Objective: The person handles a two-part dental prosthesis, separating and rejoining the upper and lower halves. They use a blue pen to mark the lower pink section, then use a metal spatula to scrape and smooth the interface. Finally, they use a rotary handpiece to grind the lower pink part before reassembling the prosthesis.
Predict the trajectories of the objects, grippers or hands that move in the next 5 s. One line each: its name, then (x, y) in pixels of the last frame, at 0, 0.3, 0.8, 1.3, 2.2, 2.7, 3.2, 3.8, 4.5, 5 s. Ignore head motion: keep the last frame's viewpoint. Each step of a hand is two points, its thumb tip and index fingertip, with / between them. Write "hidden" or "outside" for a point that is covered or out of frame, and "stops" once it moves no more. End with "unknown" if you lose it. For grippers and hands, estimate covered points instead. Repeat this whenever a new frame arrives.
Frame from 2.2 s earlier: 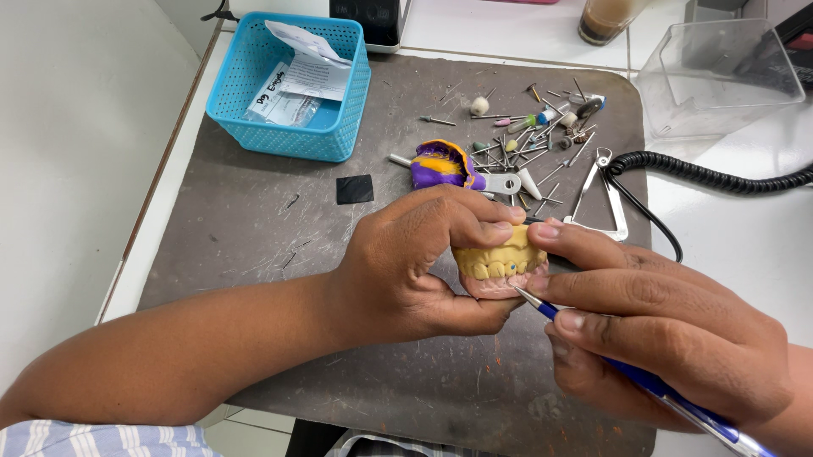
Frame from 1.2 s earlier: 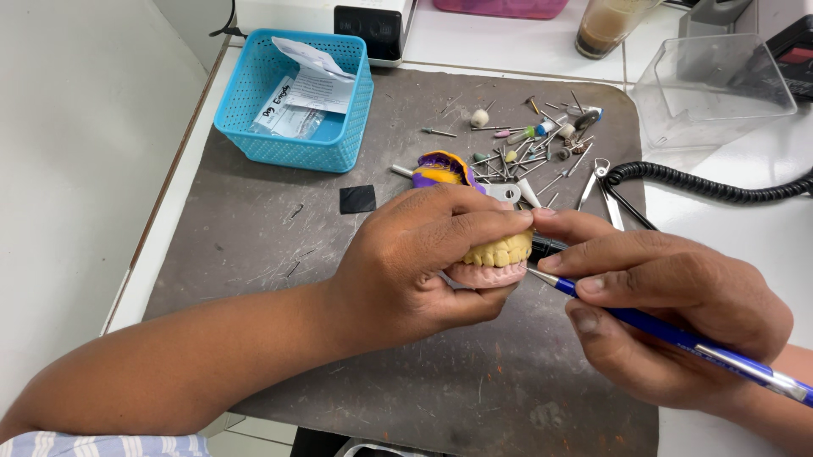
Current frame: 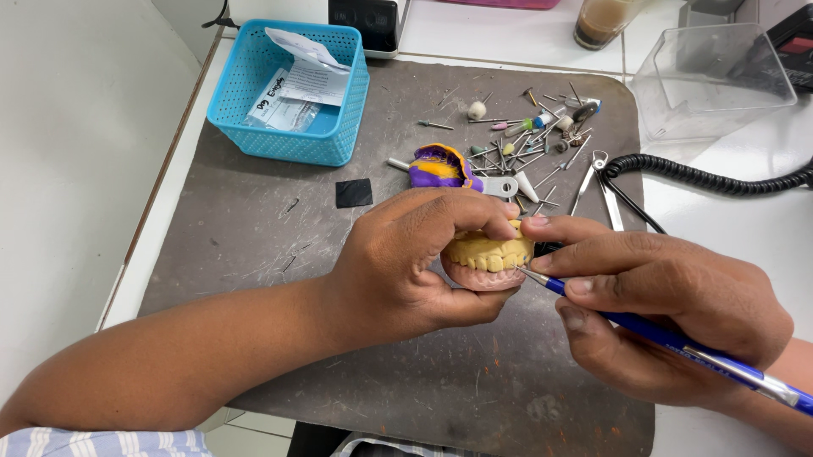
blue pen: (663, 338) (663, 339) (661, 343) (661, 347) (643, 353) (644, 356) (641, 357) (639, 358) (637, 360) (657, 320)
right hand: (561, 303)/(582, 282) (561, 304)/(581, 284) (569, 310)/(590, 282) (564, 313)/(584, 287) (545, 314)/(559, 289) (545, 314)/(561, 293) (539, 313)/(554, 295) (539, 319)/(551, 299) (538, 312)/(551, 295) (574, 301)/(595, 273)

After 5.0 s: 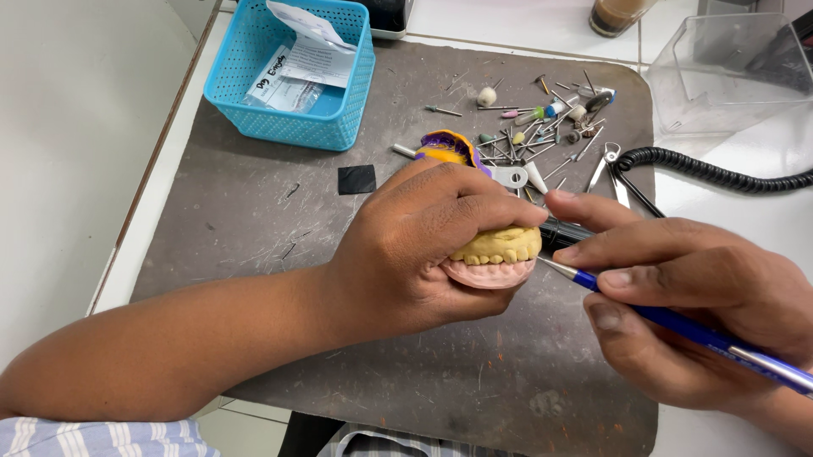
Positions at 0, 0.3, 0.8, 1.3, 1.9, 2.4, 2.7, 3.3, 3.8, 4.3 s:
yellow upper dental cast: (500, 245) (504, 249) (502, 251) (503, 251) (502, 254) (502, 254) (502, 248) (500, 249) (501, 257) (506, 263)
pink lower dental cast: (489, 274) (491, 276) (491, 279) (491, 280) (490, 282) (490, 282) (491, 277) (489, 279) (490, 285) (494, 290)
blue pen: (680, 322) (678, 331) (678, 334) (680, 336) (678, 344) (678, 346) (686, 321) (671, 338) (669, 344) (671, 329)
left hand: (520, 285)/(533, 220) (524, 287)/(537, 224) (525, 285)/(534, 227) (527, 287)/(536, 229) (526, 288)/(536, 229) (525, 289)/(535, 230) (520, 285)/(534, 221) (520, 284)/(501, 232) (517, 293)/(520, 238) (521, 306)/(537, 243)
right hand: (590, 299)/(616, 271) (586, 293)/(610, 274) (575, 300)/(603, 277) (574, 300)/(606, 280) (573, 309)/(599, 290) (577, 317)/(591, 298) (597, 295)/(622, 277) (568, 309)/(596, 284) (569, 311)/(593, 281) (585, 307)/(601, 284)

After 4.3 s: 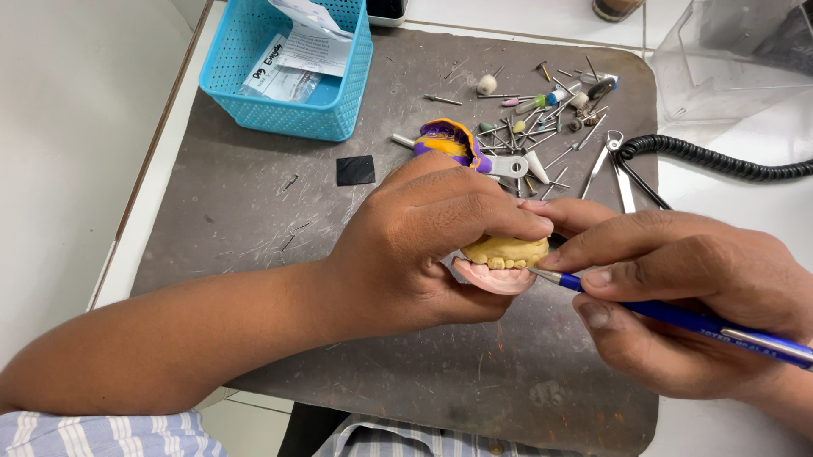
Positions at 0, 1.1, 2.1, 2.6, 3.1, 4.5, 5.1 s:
blue pen: (676, 316) (656, 347) (654, 349) (655, 354) (655, 344) (678, 354) (684, 338)
left hand: (522, 294)/(540, 230) (519, 293)/(510, 252) (517, 299)/(509, 252) (516, 293)/(519, 236) (521, 292)/(515, 243) (531, 306)/(514, 252) (528, 300)/(504, 246)
right hand: (588, 295)/(605, 271) (557, 312)/(572, 296) (559, 323)/(567, 302) (557, 328)/(569, 296) (564, 320)/(577, 292) (608, 323)/(596, 314) (600, 305)/(602, 287)

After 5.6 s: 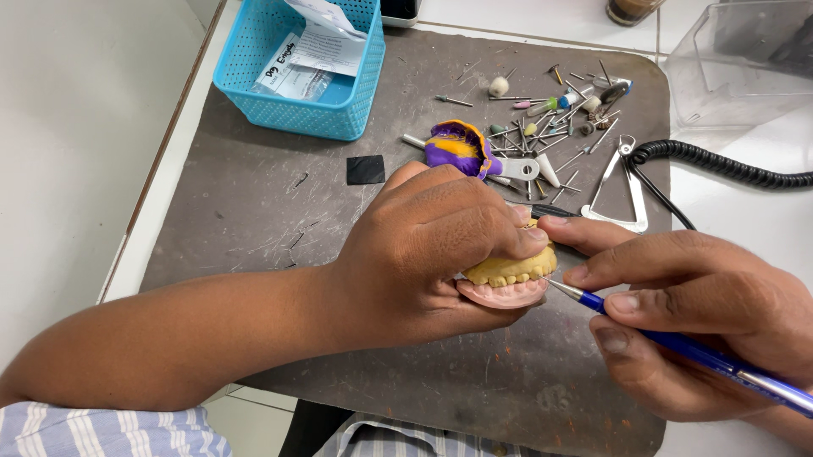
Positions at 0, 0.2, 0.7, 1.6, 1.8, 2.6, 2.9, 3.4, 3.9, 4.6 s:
blue pen: (690, 348) (683, 353) (679, 365) (677, 364) (677, 364) (679, 362) (673, 365) stops
right hand: (600, 314)/(616, 290) (614, 318)/(596, 287) (601, 327)/(600, 298) (567, 327)/(603, 306) (565, 325)/(601, 304) (573, 328)/(602, 301) (568, 336)/(601, 308) (572, 341)/(597, 314) (569, 344)/(593, 316) (575, 342)/(603, 312)

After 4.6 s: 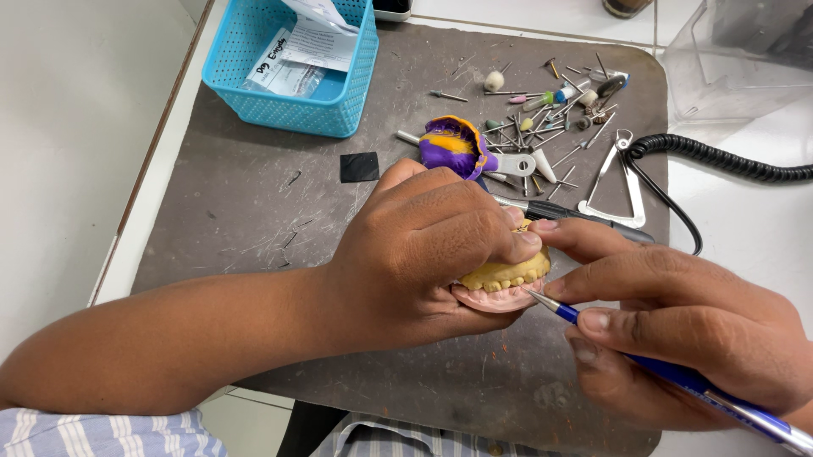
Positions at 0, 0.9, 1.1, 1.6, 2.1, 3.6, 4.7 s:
yellow upper dental cast: (508, 272) (508, 271) (508, 271) (509, 271) (507, 272) (589, 276) (527, 237)
pink lower dental cast: (497, 298) (496, 299) (496, 299) (496, 299) (495, 299) (599, 342) (730, 187)
blue pen: (669, 371) (668, 372) (668, 370) (662, 381) (663, 383) (672, 345) outside
left hand: (530, 313)/(515, 256) (531, 316)/(512, 258) (530, 313)/(515, 257) (529, 318)/(516, 257) (532, 311)/(513, 260) (572, 364)/(573, 274) (494, 184)/(519, 209)
right hand: (568, 341)/(595, 310) (564, 341)/(593, 313) (563, 345)/(589, 315) (561, 348)/(584, 322) (565, 344)/(596, 321) (601, 345)/(649, 278) (723, 213)/(745, 183)

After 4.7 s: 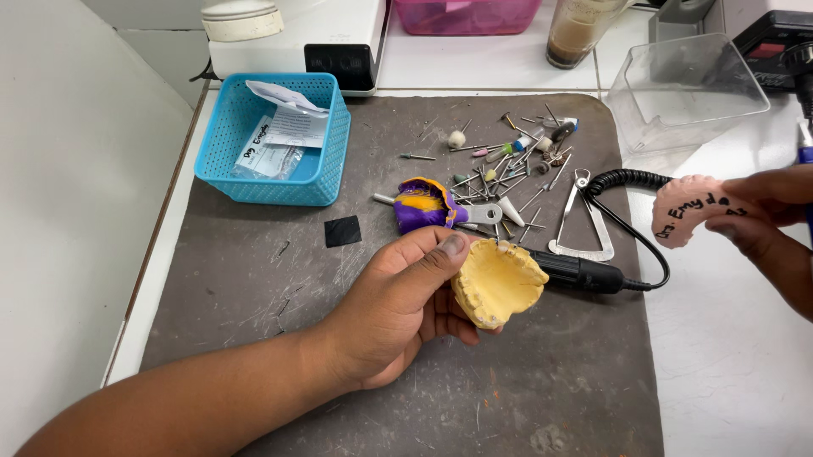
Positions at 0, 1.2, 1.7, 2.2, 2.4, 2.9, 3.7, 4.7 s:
yellow upper dental cast: (498, 281) (483, 340) (481, 344) (476, 342) (474, 341) (470, 331) (470, 331) (463, 338)
pink lower dental cast: (689, 207) (683, 249) (683, 249) (684, 246) (689, 245) (692, 242) (697, 238) (719, 220)
blue pen: (805, 152) (765, 173) (719, 159) (712, 164) stops
purple and orange dental impression tray: (429, 207) (429, 207) (429, 207) (429, 207) (429, 207) (432, 220) (266, 127) (263, 153)
left hand: (456, 238)/(487, 255) (479, 355)/(486, 307) (478, 351)/(477, 313) (464, 348)/(454, 313) (468, 329)/(456, 296) (421, 252)/(431, 192) (282, 138)/(266, 85) (447, 388)/(455, 307)
right hand: (690, 230)/(706, 200) (790, 208)/(812, 218) (761, 178)/(764, 168) (698, 276)/(714, 222) (687, 280)/(702, 217) (620, 291)/(611, 233) (717, 280)/(744, 199) (692, 263)/(724, 193)

